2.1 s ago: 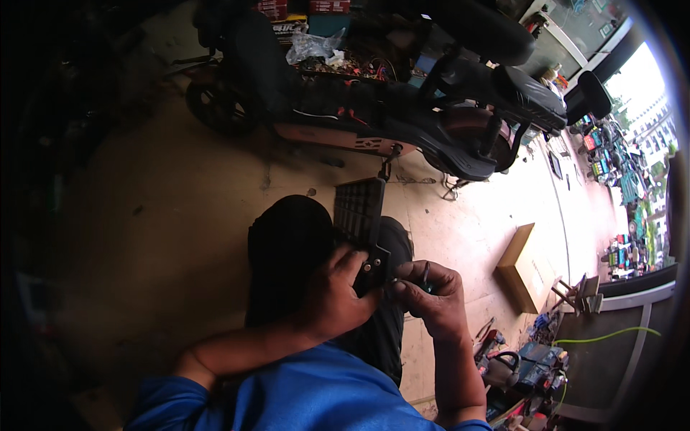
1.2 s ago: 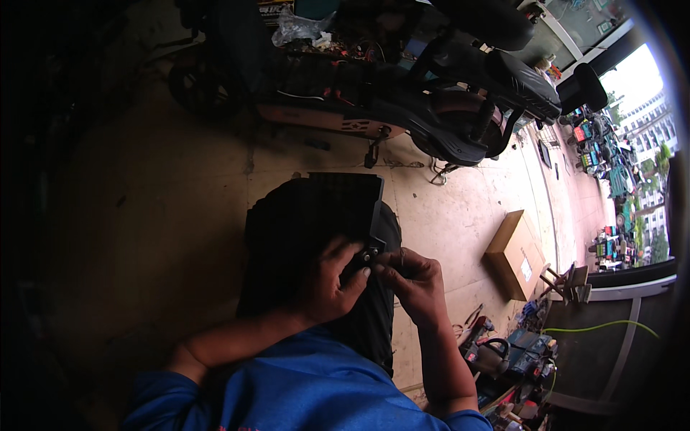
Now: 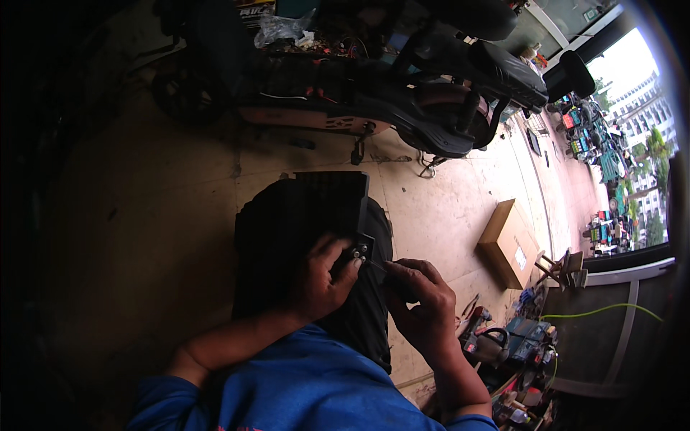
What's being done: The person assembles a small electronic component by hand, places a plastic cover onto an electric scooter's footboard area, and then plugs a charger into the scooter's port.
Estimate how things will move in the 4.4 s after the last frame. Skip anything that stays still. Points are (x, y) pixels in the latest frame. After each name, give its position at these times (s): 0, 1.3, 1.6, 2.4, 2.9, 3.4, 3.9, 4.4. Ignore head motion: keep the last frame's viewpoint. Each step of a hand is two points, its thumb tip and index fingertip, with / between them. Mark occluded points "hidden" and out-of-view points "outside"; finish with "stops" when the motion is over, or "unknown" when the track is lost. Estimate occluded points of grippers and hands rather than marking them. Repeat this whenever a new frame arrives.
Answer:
black ribbed plastic footboard cover: (332, 209) (319, 201) (325, 199) (324, 199) (323, 200) (313, 207) (329, 201) (339, 201)
stubby teal-handled screwdriver: (392, 276) hidden hidden hidden hidden hidden (380, 252) (401, 260)
left hand: (356, 263)/(354, 247) (348, 257)/(341, 245) (355, 251)/(343, 246) (355, 259)/(354, 240) (355, 255)/(352, 235) (364, 270)/(355, 236) (370, 263)/(356, 235) (370, 263)/(357, 238)
right hand: (391, 286)/(392, 270) (365, 281)/(363, 257) (365, 267)/(361, 245) (363, 282)/(351, 230) (368, 277)/(356, 249) (370, 275)/(362, 268) (389, 277)/(386, 257) (394, 278)/(392, 243)

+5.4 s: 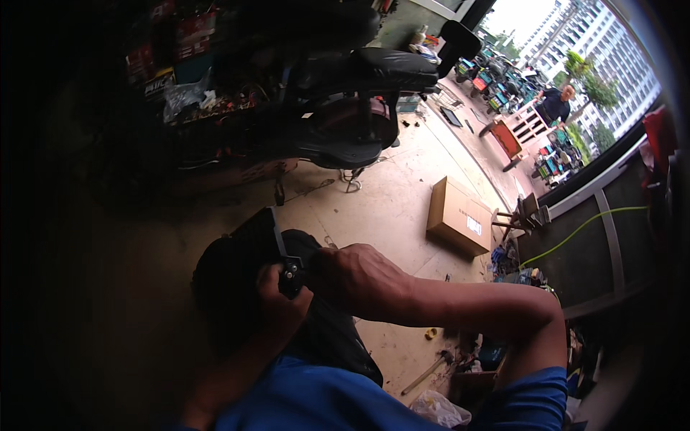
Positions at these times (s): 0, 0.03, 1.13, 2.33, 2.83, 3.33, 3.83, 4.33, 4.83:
black ribbed plastic footboard cover: (257, 241) (260, 239) (266, 239) (271, 243) (271, 251) (273, 245) stops
left hand: (309, 282)/(290, 273) (312, 281)/(293, 274) (317, 276)/(297, 272) (321, 285)/(305, 273) (325, 289)/(309, 278) (324, 284)/(309, 275) (323, 277)/(304, 268) stops
right hand: (326, 290)/(312, 272) (327, 294)/(312, 275) (319, 286)/(313, 274) (334, 287)/(334, 284) (341, 290)/(328, 280) (332, 288)/(333, 284) (321, 282)/(317, 273) (325, 280)/(318, 267) (329, 271)/(324, 254)

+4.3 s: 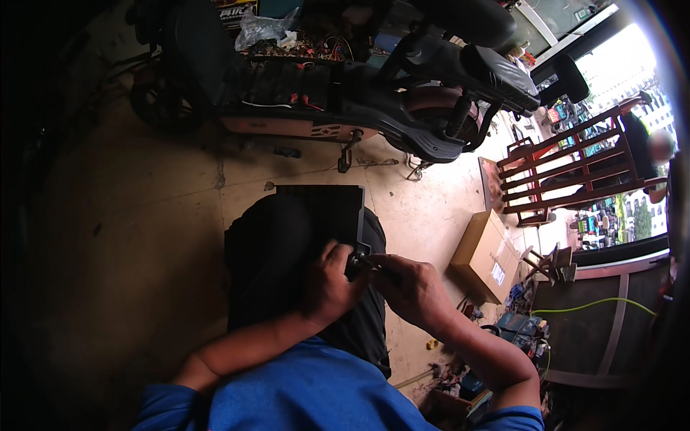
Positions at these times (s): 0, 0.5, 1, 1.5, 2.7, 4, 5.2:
black ribbed plastic footboard cover: (326, 218) (327, 217) (327, 215) (330, 216) (324, 209) (329, 216) (235, 105)
stubby teal-handled screwdriver: (385, 272) (384, 257) hidden hidden (387, 264) hidden (328, 239)
left hand: (374, 269)/(353, 257) (374, 270)/(354, 260) (370, 271)/(354, 263) (363, 268)/(353, 261) (367, 267)/(351, 250) (369, 272)/(357, 262) (208, 117)/(207, 95)
right hand: (378, 276)/(373, 260) (386, 269)/(387, 250) (384, 270)/(383, 266) (371, 261)/(370, 259) (385, 278)/(381, 262) (384, 280)/(377, 277) (324, 242)/(329, 240)

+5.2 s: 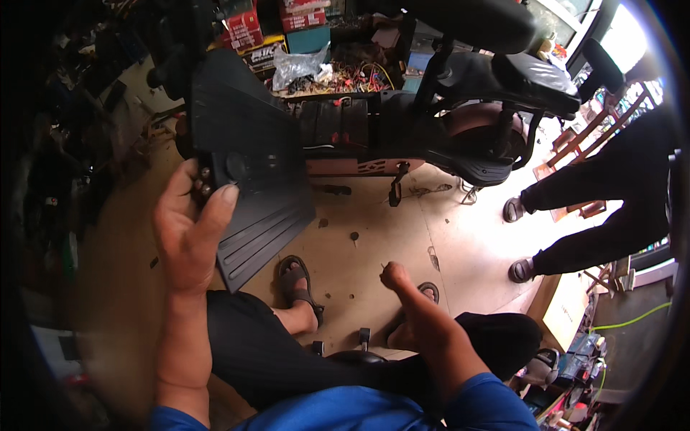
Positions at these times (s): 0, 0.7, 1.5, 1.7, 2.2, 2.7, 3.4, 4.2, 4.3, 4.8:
black ribbed plastic footboard cover: (256, 172) (254, 126) (278, 146) (297, 167) (335, 191) (377, 202) (351, 191) (354, 192) (354, 191) (356, 200)
stubby teal-handled screwdriver: (387, 270) (381, 275) (374, 280) stops
left hand: (230, 189)/(227, 165) (221, 161)/(207, 141) (251, 171)/(253, 136) (274, 190)/(283, 153) (306, 211)/(315, 170) (332, 202)/(330, 165) (343, 190)/(347, 160) (319, 164)/(325, 138) (318, 167)/(323, 138) (322, 176)/(329, 143)
right hand: (384, 274)/(389, 271) (350, 242)/(351, 235) (339, 194)/(336, 166) (309, 202)/(315, 158) (338, 194)/(343, 176) (367, 188)/(363, 192) (394, 200)/(388, 170) (389, 199)/(389, 197) (389, 199)/(391, 199) (390, 206)/(391, 202)

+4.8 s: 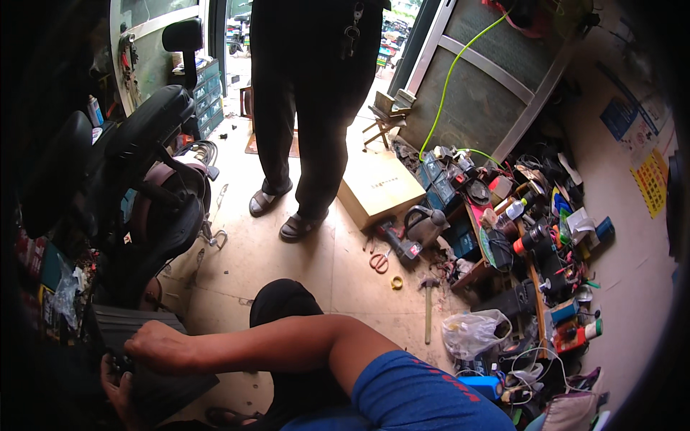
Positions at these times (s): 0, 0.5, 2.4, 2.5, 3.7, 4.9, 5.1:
black ribbed plastic footboard cover: (149, 364) (152, 362) hidden hidden (85, 335) (93, 331) (95, 331)
small black keys on a ring: hidden hidden (89, 402) (90, 401) (71, 358) stops
right hand: (141, 361)/(139, 358) (144, 367)/(142, 362) (100, 394)/(88, 394) (100, 390)/(86, 392) (123, 321)/(127, 326) (121, 336)/(105, 318) (125, 332)/(109, 318)

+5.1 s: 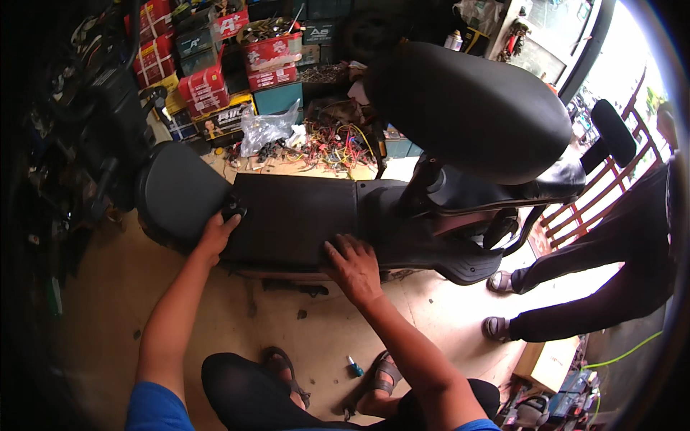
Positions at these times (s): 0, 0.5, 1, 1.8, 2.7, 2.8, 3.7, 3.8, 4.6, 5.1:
black ribbed plastic footboard cover: (293, 221) (294, 221) (295, 224) (293, 221) (283, 226) (289, 227) (291, 238) stops
small black keys on a ring: (232, 204) (232, 204) (232, 204) (232, 204) (232, 204) (232, 204) (232, 204) (232, 204) (223, 216) (228, 221)
left hand: (239, 217)/(238, 208) (234, 216)/(234, 203) (239, 216)/(238, 206) (239, 216)/(233, 202) (247, 223)/(240, 213) (253, 222)/(245, 209) (300, 228)/(292, 203) (306, 219)/(296, 196) (307, 216)/(307, 200) (259, 243)/(246, 233)
right hand: (329, 267)/(330, 241) (345, 270)/(338, 248) (404, 237)/(397, 221) (400, 241)/(393, 227) (319, 191)/(323, 168) (312, 192)/(321, 170) (320, 206)/(324, 181) (321, 206)/(325, 181) (245, 206)/(251, 199) (251, 207)/(258, 206)

